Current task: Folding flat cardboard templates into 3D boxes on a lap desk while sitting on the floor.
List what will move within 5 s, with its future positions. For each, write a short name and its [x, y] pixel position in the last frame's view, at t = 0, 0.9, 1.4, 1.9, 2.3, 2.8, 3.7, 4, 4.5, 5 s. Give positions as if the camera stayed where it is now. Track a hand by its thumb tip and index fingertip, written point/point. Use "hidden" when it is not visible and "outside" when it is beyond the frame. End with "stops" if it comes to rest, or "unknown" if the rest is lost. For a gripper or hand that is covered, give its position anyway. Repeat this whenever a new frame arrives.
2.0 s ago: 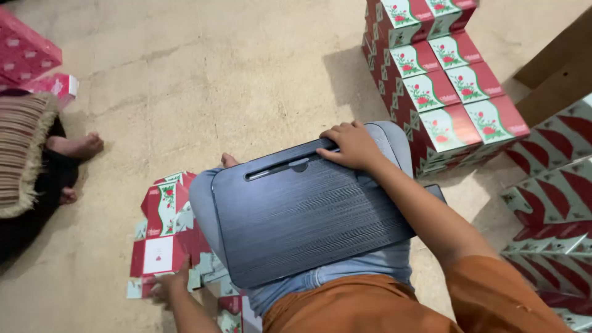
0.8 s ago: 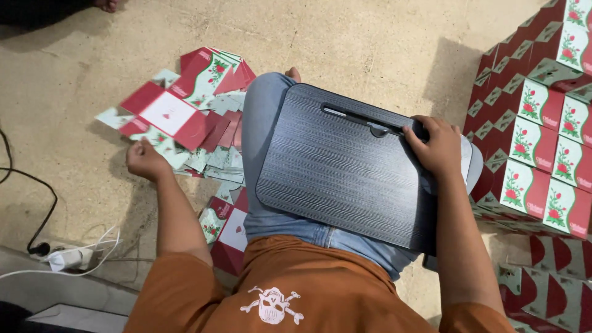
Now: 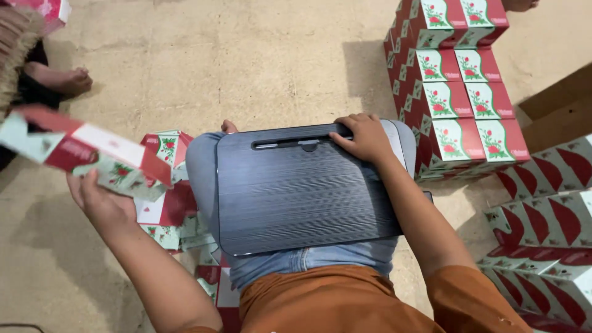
red and mint floral cardboard box template: [91, 153] [289, 158] [285, 162] [286, 162] [285, 163] [283, 164] [286, 164] [288, 164] [298, 167] [290, 170]
left hand: [97, 172]/[77, 154] [338, 164]/[334, 140] [343, 163]/[335, 133] [337, 157]/[335, 132] [334, 154]/[332, 132] [334, 156]/[335, 134] [335, 156]/[324, 128] [325, 147]/[313, 119] [332, 158]/[326, 125] [327, 166]/[335, 131]
right hand: [331, 135]/[335, 124] [341, 127]/[344, 113] [339, 136]/[346, 131] [341, 149]/[346, 146] [344, 169]/[351, 166] [343, 146]/[349, 144] [342, 154]/[350, 153] [343, 181]/[350, 175] [357, 146]/[345, 125] [363, 156]/[341, 144]

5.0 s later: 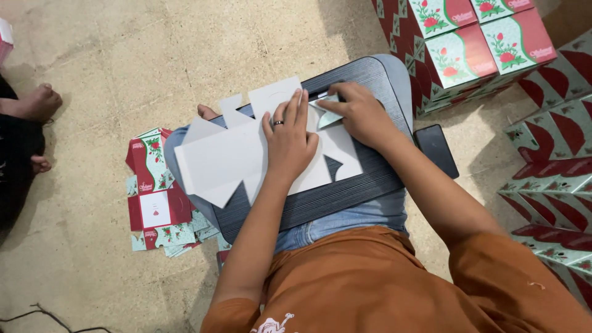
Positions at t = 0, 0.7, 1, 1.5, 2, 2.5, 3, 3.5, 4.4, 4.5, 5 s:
red and mint floral cardboard box template: [270, 148] [266, 148] [265, 148] [266, 154] [267, 152] [262, 151] [262, 150] [262, 150] [271, 145] [278, 144] [299, 143]
left hand: [308, 134]/[306, 93] [311, 132]/[309, 102] [308, 135]/[310, 102] [310, 135]/[309, 104] [322, 130]/[310, 103] [321, 128]/[312, 104] [325, 128]/[313, 105] [326, 129]/[313, 106] [289, 116]/[278, 93] [281, 113]/[251, 84] [300, 127]/[305, 108]
right hand: [347, 110]/[320, 104] [328, 93]/[330, 72] [314, 101]/[329, 73] [314, 103]/[329, 73] [356, 155]/[349, 127] [343, 171]/[343, 140] [332, 139]/[347, 98] [346, 140]/[352, 94] [338, 139]/[348, 104] [346, 133]/[354, 104] [364, 95]/[360, 80]

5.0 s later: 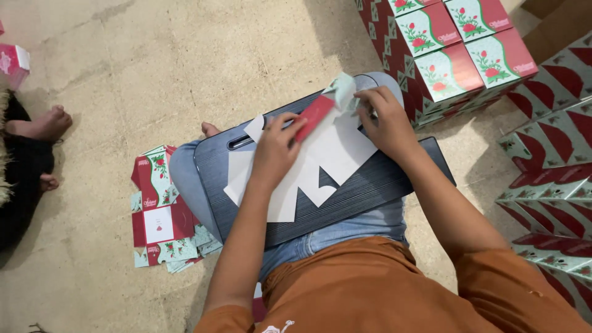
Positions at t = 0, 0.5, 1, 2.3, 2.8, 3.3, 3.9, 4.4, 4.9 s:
left hand: [300, 140]/[306, 122] [310, 137]/[310, 127] [310, 142]/[310, 132] [315, 149]/[305, 133] [322, 150]/[308, 127] [322, 150]/[309, 127] [318, 147]/[309, 128] stops
right hand: [361, 108]/[356, 94] [332, 91]/[333, 91] [296, 115]/[312, 89] [298, 127]/[311, 87] [362, 115]/[354, 102] [354, 180]/[360, 162] [340, 146]/[340, 133] [348, 131]/[363, 117] [349, 129]/[360, 99]

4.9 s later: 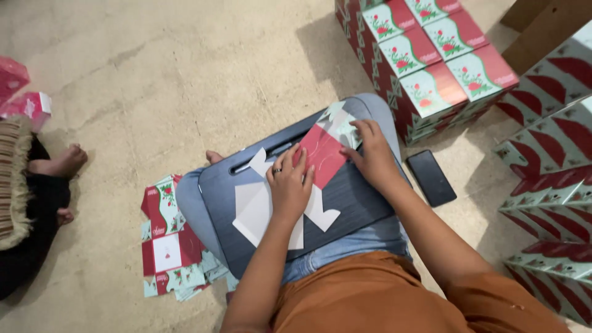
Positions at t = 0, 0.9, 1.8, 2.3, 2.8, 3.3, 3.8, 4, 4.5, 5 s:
red and mint floral cardboard box template: [302, 178] [303, 175] [302, 175] [304, 169] [295, 177] [295, 176] [295, 171] [296, 167] [302, 163] [302, 157]
left hand: [312, 168]/[305, 151] [312, 168]/[305, 151] [311, 167]/[304, 150] [270, 174]/[267, 158] [235, 189]/[226, 172] [257, 161]/[240, 146] [275, 166]/[275, 156] [277, 174]/[277, 153] [288, 166]/[288, 150] [287, 158]/[287, 147]
right hand: [342, 150]/[350, 122] [316, 192]/[325, 153] [326, 177]/[336, 140] [326, 168]/[336, 139] [338, 193]/[323, 163] [318, 198]/[321, 163] [309, 172]/[320, 158] [307, 167]/[317, 156] [342, 196]/[333, 171] [308, 175]/[313, 138]

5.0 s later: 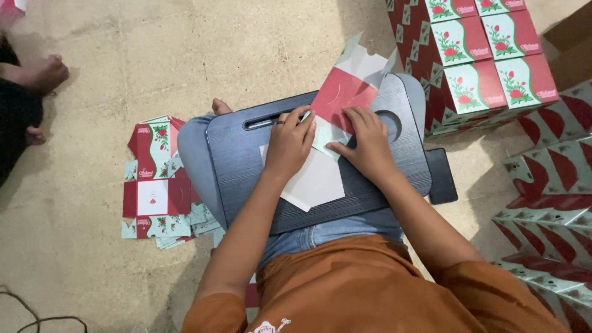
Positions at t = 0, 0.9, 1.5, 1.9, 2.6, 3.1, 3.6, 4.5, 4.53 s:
red and mint floral cardboard box template: [329, 128] [329, 127] [332, 131] [327, 134] [324, 130] [329, 98] [329, 99] [329, 105] [329, 105]
left hand: [314, 124]/[316, 113] [326, 137]/[313, 113] [319, 150]/[312, 127] [306, 166]/[302, 152] [311, 184]/[289, 155] [285, 135]/[271, 106] [310, 131]/[311, 114] [313, 138]/[310, 112] [313, 138]/[309, 112]
right hand: [330, 148]/[344, 109] [345, 137]/[350, 100] [345, 142]/[347, 111] [338, 151]/[342, 119] [330, 155]/[338, 118] [333, 125]/[342, 94] [335, 105]/[340, 83] [359, 142]/[348, 105] [358, 140]/[348, 103]

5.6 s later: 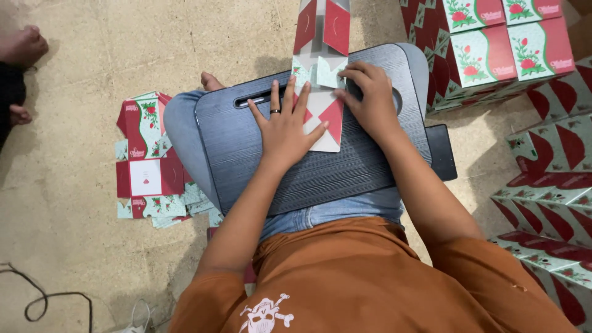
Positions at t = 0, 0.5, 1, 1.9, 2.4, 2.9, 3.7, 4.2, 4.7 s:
red and mint floral cardboard box template: [318, 76] [319, 78] [314, 79] [269, 142] [268, 141] [270, 143] [267, 141] [272, 142] [274, 142]
left hand: [326, 126]/[308, 85] [325, 126]/[306, 85] [323, 129]/[293, 92] [328, 132]/[323, 109] [334, 117]/[321, 81] [335, 119]/[335, 90] [331, 119]/[335, 96] [336, 122]/[338, 97] [335, 169]/[340, 159]
right hand: [336, 93]/[340, 75] [335, 128]/[340, 77] [336, 153]/[334, 133] [342, 91]/[345, 86] [329, 100]/[334, 79] [343, 83]/[342, 63] [346, 121]/[361, 86] [348, 146]/[363, 116] [357, 106]/[358, 84]

